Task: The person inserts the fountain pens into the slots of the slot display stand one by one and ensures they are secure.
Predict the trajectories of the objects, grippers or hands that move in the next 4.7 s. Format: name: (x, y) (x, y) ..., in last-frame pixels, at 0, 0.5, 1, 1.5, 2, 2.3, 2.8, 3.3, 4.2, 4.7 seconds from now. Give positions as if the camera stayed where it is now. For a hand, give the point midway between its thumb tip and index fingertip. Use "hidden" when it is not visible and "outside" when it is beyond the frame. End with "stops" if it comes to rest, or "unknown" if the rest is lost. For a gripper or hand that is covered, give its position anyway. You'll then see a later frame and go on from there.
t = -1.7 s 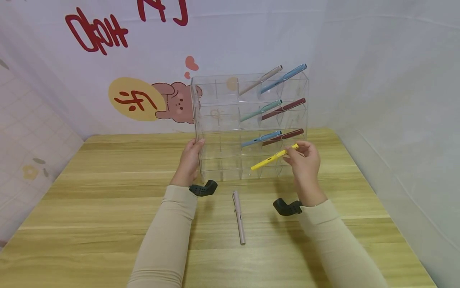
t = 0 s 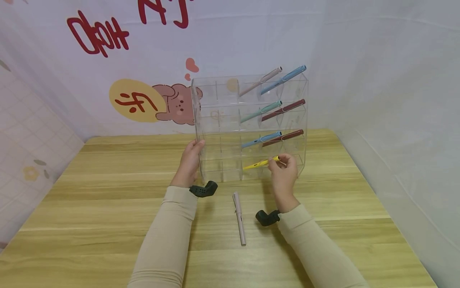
right hand: (274, 158) (274, 160) (275, 161) (277, 162) (268, 178) (256, 187) (244, 194) (237, 197) (231, 201) (233, 202)

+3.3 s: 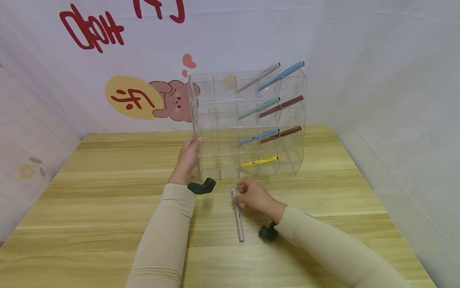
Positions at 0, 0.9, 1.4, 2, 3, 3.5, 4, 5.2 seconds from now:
pale pinkish-gray fountain pen: (238, 215) (238, 215) (240, 214) (242, 212) (268, 190) (285, 173) (302, 158) (290, 155)
right hand: (235, 194) (229, 198) (231, 199) (235, 192) (272, 166) (297, 152) (320, 143) (306, 147)

